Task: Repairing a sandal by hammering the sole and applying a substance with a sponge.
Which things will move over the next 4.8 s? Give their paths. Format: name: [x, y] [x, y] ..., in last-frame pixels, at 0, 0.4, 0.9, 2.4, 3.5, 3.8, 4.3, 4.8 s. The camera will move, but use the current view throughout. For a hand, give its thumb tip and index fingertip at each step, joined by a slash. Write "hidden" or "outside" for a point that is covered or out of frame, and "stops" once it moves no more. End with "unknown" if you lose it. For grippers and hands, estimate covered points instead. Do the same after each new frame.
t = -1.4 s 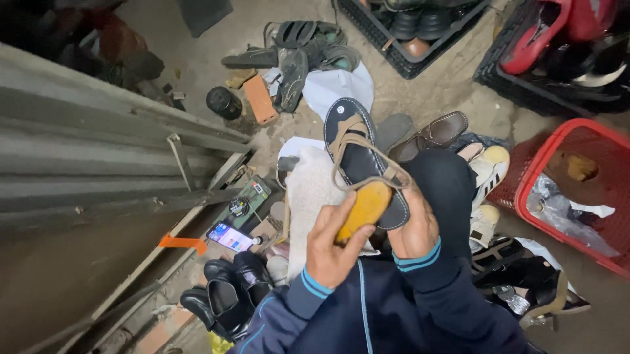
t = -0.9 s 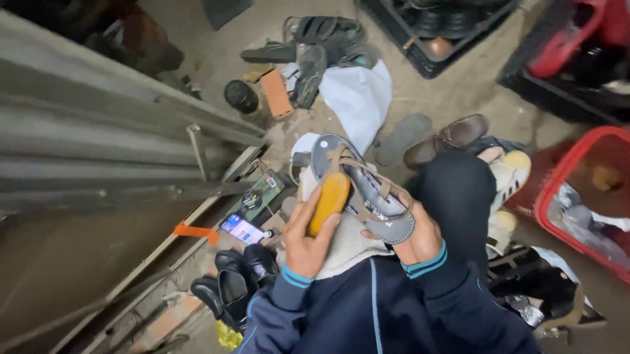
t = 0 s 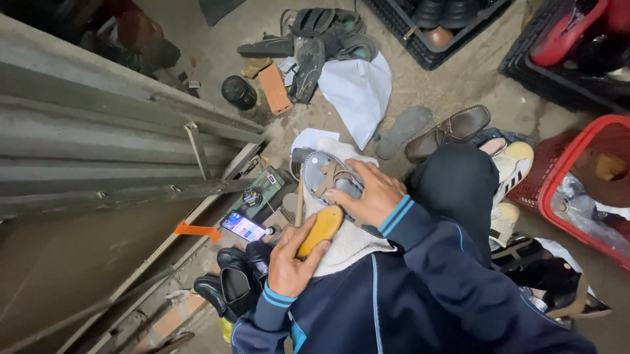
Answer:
black sandal with tan straps: [341, 189] [343, 196] [340, 193] [377, 162] [364, 185] [358, 199] [332, 188] [340, 188]
yellow wooden shoe brush: [320, 232] [316, 198] [300, 178] [359, 188] [343, 178] [309, 183] [291, 198] [290, 193]
left hand: [325, 243]/[314, 215] [323, 210]/[307, 189] [307, 188]/[289, 168] [364, 210]/[350, 171] [349, 194]/[324, 161] [313, 203]/[292, 172] [297, 211]/[276, 185] [296, 208]/[275, 181]
right hand: [327, 191]/[346, 161] [337, 182]/[350, 164] [333, 178]/[345, 155] [395, 140]/[376, 133] [379, 174]/[364, 161] [357, 184]/[353, 150] [332, 198]/[322, 167] [352, 215]/[354, 173]

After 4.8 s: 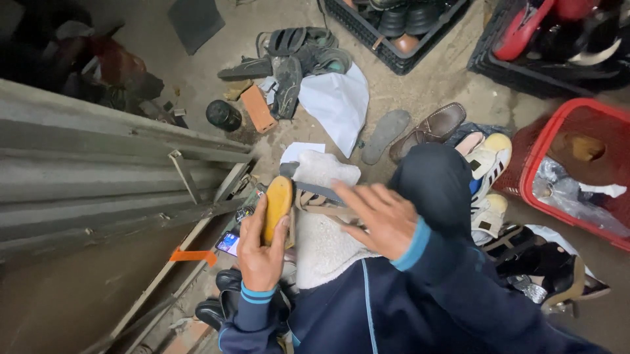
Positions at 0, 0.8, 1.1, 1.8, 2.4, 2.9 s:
black sandal with tan straps: [325, 200] [299, 191] [285, 176] [609, 202] [531, 259] [539, 238]
yellow wooden shoe brush: [277, 208] [291, 219] [286, 212] [289, 190] [303, 190] [266, 217]
red plastic basket: [577, 172] [577, 172] [577, 172] [577, 172] [577, 172] [617, 177]
left hand: [283, 223]/[261, 198] [295, 239]/[275, 208] [292, 235]/[268, 204] [293, 207]/[276, 186] [308, 204]/[290, 191] [278, 218]/[272, 210]
right hand: [339, 225]/[335, 183] [322, 211]/[312, 188] [312, 214]/[309, 213] outside [562, 254]/[575, 254] [607, 220]/[606, 217]

